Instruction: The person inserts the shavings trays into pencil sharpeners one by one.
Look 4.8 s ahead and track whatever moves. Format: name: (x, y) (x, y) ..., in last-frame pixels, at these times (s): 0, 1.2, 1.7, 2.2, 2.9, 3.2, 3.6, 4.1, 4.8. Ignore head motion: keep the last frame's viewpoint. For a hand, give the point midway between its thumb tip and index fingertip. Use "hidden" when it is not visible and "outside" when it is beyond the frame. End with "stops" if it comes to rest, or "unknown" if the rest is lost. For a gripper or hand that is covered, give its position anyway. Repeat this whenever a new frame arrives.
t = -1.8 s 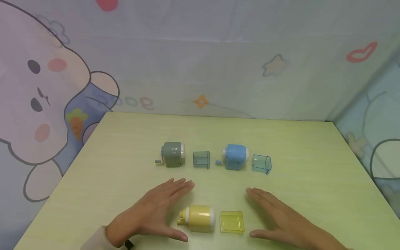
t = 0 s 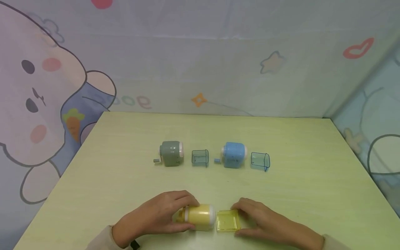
transparent yellow shavings tray: (228, 221) (220, 219) (218, 218) (217, 219) (217, 219) (216, 221) hidden hidden hidden
right hand: (236, 215) (225, 213) (222, 213) (219, 215) (218, 215) (216, 216) (215, 216) (214, 215) (212, 216)

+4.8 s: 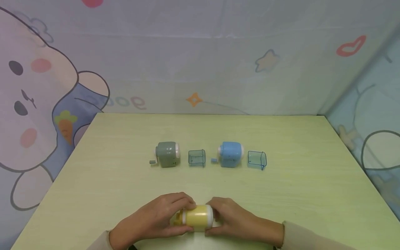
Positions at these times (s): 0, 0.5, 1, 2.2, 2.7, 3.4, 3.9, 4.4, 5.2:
transparent grey-green shavings tray: (197, 158) (197, 158) (197, 158) (197, 158) (197, 158) (196, 158) (192, 158) (188, 157) (183, 157)
left hand: (199, 212) (200, 212) (190, 185) (178, 150) stops
right hand: (210, 216) (213, 213) (217, 179) (209, 157) (208, 154) (206, 154) (202, 154) (197, 154) (192, 153)

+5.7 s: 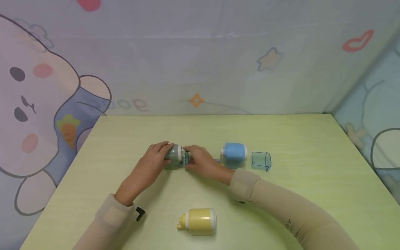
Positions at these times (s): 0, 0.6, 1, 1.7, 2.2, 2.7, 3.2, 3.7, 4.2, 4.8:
left hand: (180, 152) (179, 152) (179, 152) (179, 151) (179, 152) (180, 152) (185, 152) (201, 154) (210, 155) (214, 155)
right hand: (191, 155) (187, 154) (187, 155) (185, 155) (186, 155) (196, 154) (211, 165) (232, 170) (252, 169) (272, 160)

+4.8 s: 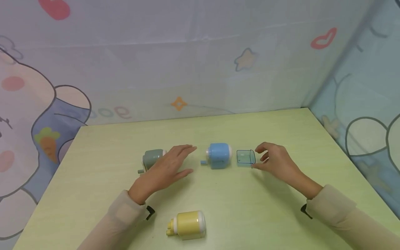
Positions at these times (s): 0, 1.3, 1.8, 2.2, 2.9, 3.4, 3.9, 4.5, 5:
transparent blue shavings tray: (246, 158) (246, 158) (246, 158) (246, 158) (246, 158) (246, 158) (243, 158) (237, 158) (234, 158)
left hand: (199, 157) (213, 151) (219, 150) stops
right hand: (255, 157) (255, 156) (254, 156) (253, 155) (253, 156) (252, 156) (249, 156) (243, 156) (238, 156)

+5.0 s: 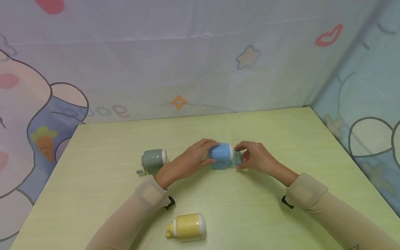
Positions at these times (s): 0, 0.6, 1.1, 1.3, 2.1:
right hand: (238, 156) (232, 156) (230, 155) stops

